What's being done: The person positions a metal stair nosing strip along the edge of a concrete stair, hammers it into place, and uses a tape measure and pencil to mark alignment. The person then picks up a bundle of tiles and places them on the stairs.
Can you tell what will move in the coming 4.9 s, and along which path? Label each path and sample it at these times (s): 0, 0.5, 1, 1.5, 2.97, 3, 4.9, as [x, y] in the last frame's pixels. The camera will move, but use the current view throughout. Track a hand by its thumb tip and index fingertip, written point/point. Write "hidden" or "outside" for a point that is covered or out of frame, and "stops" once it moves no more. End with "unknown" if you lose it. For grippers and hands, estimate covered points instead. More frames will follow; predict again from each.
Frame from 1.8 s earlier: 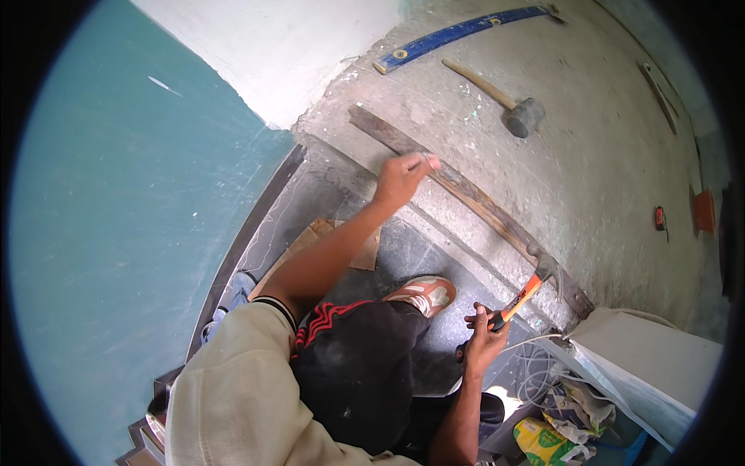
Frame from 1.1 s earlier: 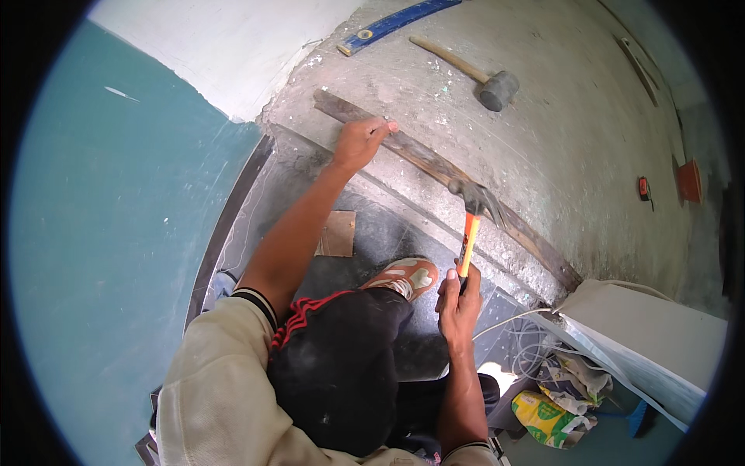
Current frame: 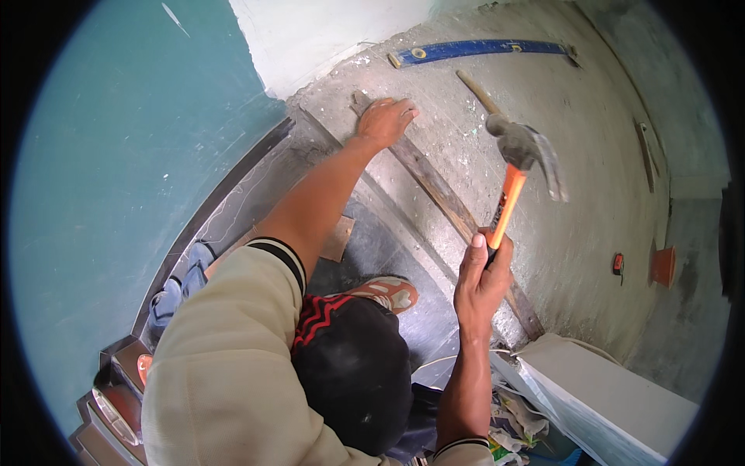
orange-handled claw hammer: [508, 204] [487, 204] [466, 199] [447, 218] [679, 330] [703, 347] hidden
left hand: [414, 111]/[409, 107] [415, 108]/[406, 110] [419, 119]/[411, 118] [429, 112]/[420, 112] [407, 115]/[399, 115] stops
right hand: [478, 238]/[482, 234] [470, 231]/[476, 236] [462, 223]/[465, 225] [456, 242]/[463, 243] [670, 273]/[648, 271] [671, 293]/[651, 278] unknown

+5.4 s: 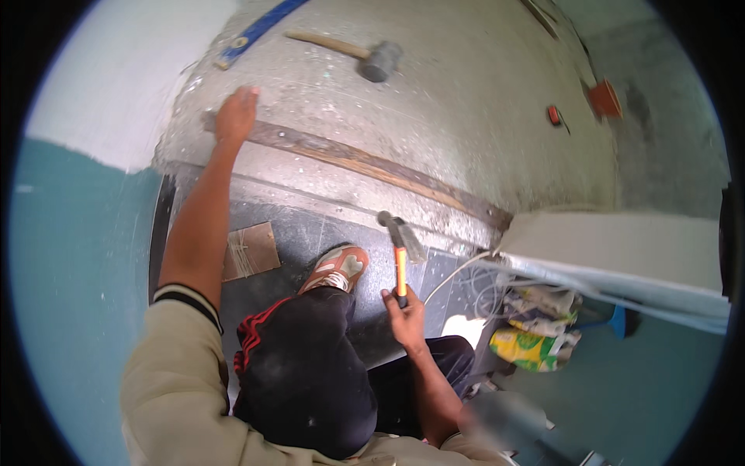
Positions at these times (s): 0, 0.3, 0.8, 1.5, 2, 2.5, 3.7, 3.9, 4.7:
orange-handled claw hammer: [400, 268] [458, 282] [527, 271] [480, 280] [485, 286] [447, 282] [281, 240] [265, 239] [252, 249]
left hand: [263, 92]/[256, 96] [399, 193]/[403, 166] [400, 192]/[406, 166] [393, 190]/[399, 164] [397, 193]/[401, 166] [384, 193]/[395, 164] [266, 218]/[267, 228] [249, 212]/[249, 227] [249, 227]/[238, 238]
right hand: [385, 291]/[390, 296] [430, 294]/[428, 304] [508, 272]/[499, 280] [452, 291]/[449, 303] [457, 295]/[454, 307] [428, 299]/[428, 310] [390, 307]/[394, 292] stops

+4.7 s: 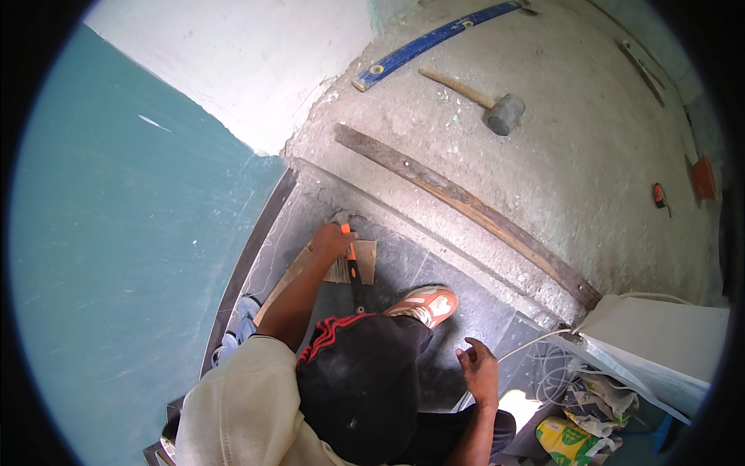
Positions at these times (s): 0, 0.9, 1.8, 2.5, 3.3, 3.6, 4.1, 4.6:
left hand: [355, 239]/[341, 245] [341, 247]/[333, 241] [341, 244]/[332, 236] [343, 244]/[335, 241] [344, 243]/[336, 240] [342, 244]/[332, 243] [364, 172]/[363, 164] [405, 192]/[399, 177]
right hand: [460, 353]/[468, 342] [457, 351]/[466, 340] [454, 351]/[464, 340] [459, 352]/[467, 342] [457, 352]/[464, 343] [482, 322]/[484, 313] [646, 196]/[651, 200] [648, 195]/[656, 196]

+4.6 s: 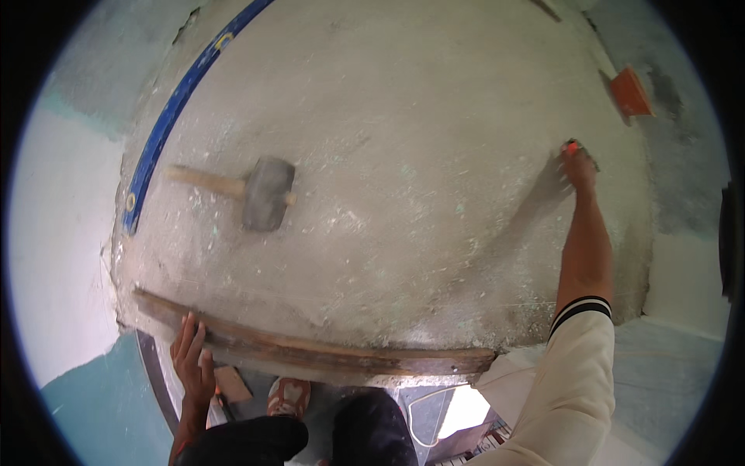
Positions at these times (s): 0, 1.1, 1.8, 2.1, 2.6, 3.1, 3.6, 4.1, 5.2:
red and black tape measure: [573, 149] [393, 392] [316, 436] [389, 444] [377, 403] [366, 377] [358, 383] stops
left hand: [204, 353]/[195, 331] [228, 362]/[220, 345] [246, 396]/[246, 394] [131, 312]/[133, 305] [147, 294]/[154, 285] [152, 284]/[158, 282] [181, 303]/[182, 293] [200, 313]/[199, 301] [221, 307]/[226, 300]
right hand: [551, 150]/[564, 146] [454, 379]/[398, 344] [318, 438]/[326, 408] [423, 394]/[424, 371] [396, 373]/[405, 348] [368, 367]/[380, 340] [363, 366]/[376, 337] [364, 365]/[376, 337] [364, 373]/[383, 343]

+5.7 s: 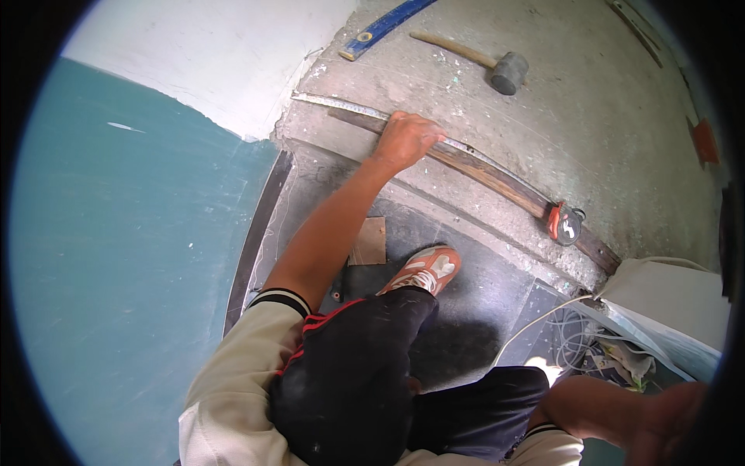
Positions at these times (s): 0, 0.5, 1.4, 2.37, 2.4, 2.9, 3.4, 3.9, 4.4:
wooden pencil: hidden [697, 354] [489, 176] stops

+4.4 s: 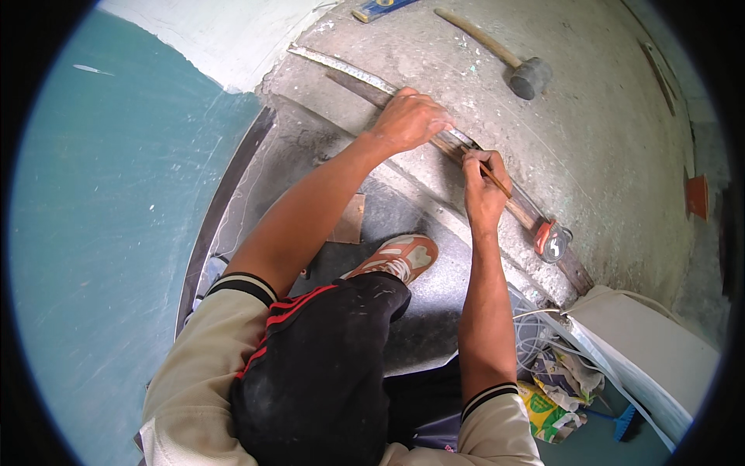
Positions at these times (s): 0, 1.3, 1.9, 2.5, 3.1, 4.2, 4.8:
wooden pencil: [492, 177] [490, 175] [553, 248] [551, 245] [551, 245] [547, 241] [560, 254]
left hand: [445, 125]/[449, 123] [445, 125]/[449, 124] [444, 125]/[449, 124] [442, 124]/[446, 123] [442, 124]/[444, 121] [438, 123]/[438, 118] [440, 107]/[439, 102]
right hand: [471, 158]/[471, 158] [470, 158]/[468, 158] [532, 235]/[560, 218] [530, 235]/[555, 217] [527, 237]/[556, 217] [527, 237]/[551, 217] [541, 247]/[559, 234]

